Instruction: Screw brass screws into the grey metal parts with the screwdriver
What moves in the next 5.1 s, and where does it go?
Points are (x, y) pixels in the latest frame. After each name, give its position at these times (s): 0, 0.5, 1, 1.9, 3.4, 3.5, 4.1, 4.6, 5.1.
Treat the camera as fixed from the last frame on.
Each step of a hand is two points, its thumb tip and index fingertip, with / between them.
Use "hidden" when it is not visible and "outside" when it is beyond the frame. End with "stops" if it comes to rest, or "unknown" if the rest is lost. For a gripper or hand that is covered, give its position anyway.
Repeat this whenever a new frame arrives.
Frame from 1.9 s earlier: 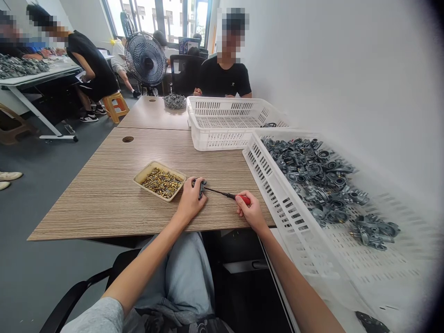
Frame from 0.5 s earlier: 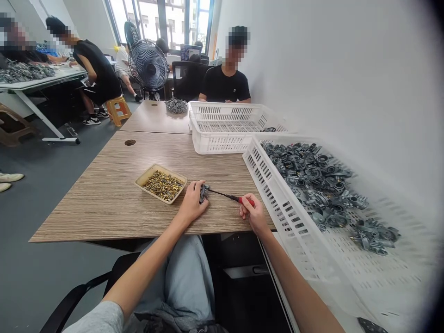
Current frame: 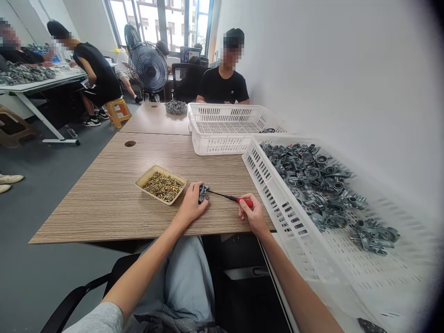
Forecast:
left hand: (204, 198)/(206, 184) (203, 198)/(205, 183) (212, 202)/(206, 184) (212, 202)/(206, 183) (208, 198)/(206, 181) (208, 198)/(206, 181) (204, 196)/(204, 181) (203, 196)/(202, 180) (207, 197)/(205, 181)
right hand: (240, 199)/(242, 201) (240, 199)/(242, 205) (251, 193)/(253, 201) (251, 194)/(252, 202) (248, 196)/(250, 203) (248, 196)/(250, 203) (244, 198)/(245, 202) (242, 198)/(243, 201) (249, 195)/(250, 203)

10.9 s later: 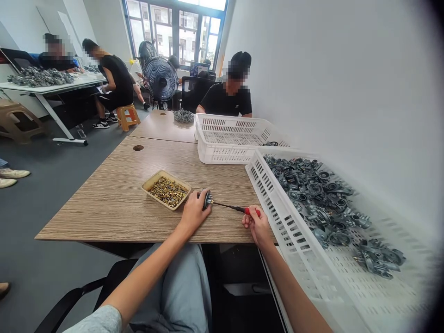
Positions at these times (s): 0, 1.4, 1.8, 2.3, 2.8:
red-handled screwdriver: (237, 208) (236, 209) (243, 204) (235, 203) (229, 201)
right hand: (250, 205)/(250, 214) (246, 206)/(249, 218) (253, 205)/(251, 210) (235, 208)/(237, 204) (202, 209)/(208, 187)

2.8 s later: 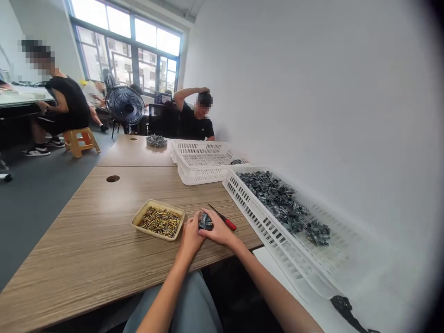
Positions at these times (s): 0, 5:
left hand: (202, 232)/(201, 211) (206, 229)/(204, 220)
right hand: (200, 232)/(201, 209) (363, 229)/(370, 224)

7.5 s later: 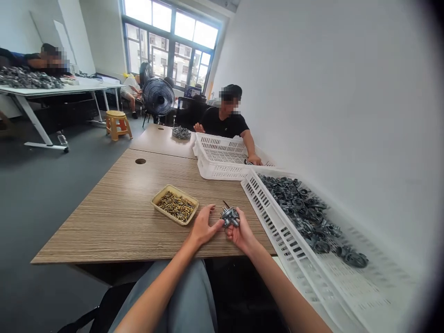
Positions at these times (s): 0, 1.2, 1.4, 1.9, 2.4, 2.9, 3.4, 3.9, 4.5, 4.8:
red-handled screwdriver: (228, 207) (237, 219) (237, 220) (238, 219) stops
grey metal part: (230, 217) (214, 219) (216, 217) (220, 218) (216, 216) stops
left hand: (222, 221)/(217, 206) (216, 219)/(215, 209) (220, 220)/(214, 208) (226, 226)/(220, 205) (181, 205)/(184, 205) (178, 208)/(180, 210) (181, 208)/(183, 210) (189, 208)/(191, 208) (220, 248)/(218, 250) (226, 242)/(224, 242)
right hand: (236, 208)/(226, 218) (238, 227)/(243, 221) (241, 227)/(242, 224) (242, 228)/(243, 224) (243, 228)/(243, 225) (243, 228)/(243, 225) (243, 228)/(243, 225) (245, 227)/(246, 221) (222, 246)/(221, 253) (227, 241)/(223, 246)

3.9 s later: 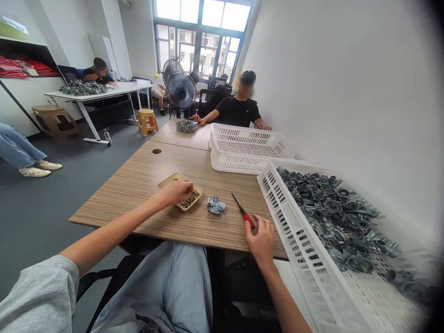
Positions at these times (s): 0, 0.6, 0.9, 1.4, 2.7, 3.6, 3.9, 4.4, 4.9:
left hand: (190, 194)/(191, 194) (214, 236)/(213, 237) (220, 230)/(219, 231) (225, 227)/(222, 228) (218, 207)/(219, 207) (215, 208)/(218, 208) (220, 211)/(220, 210) (221, 211)/(222, 207) (221, 214)/(221, 198)
right hand: (248, 221)/(251, 215) (214, 233)/(214, 240) (219, 230)/(217, 234) (220, 232)/(218, 237) (233, 223)/(223, 236) (234, 222)/(224, 235) (233, 223)/(223, 235) (232, 224)/(227, 235) (242, 218)/(244, 215)

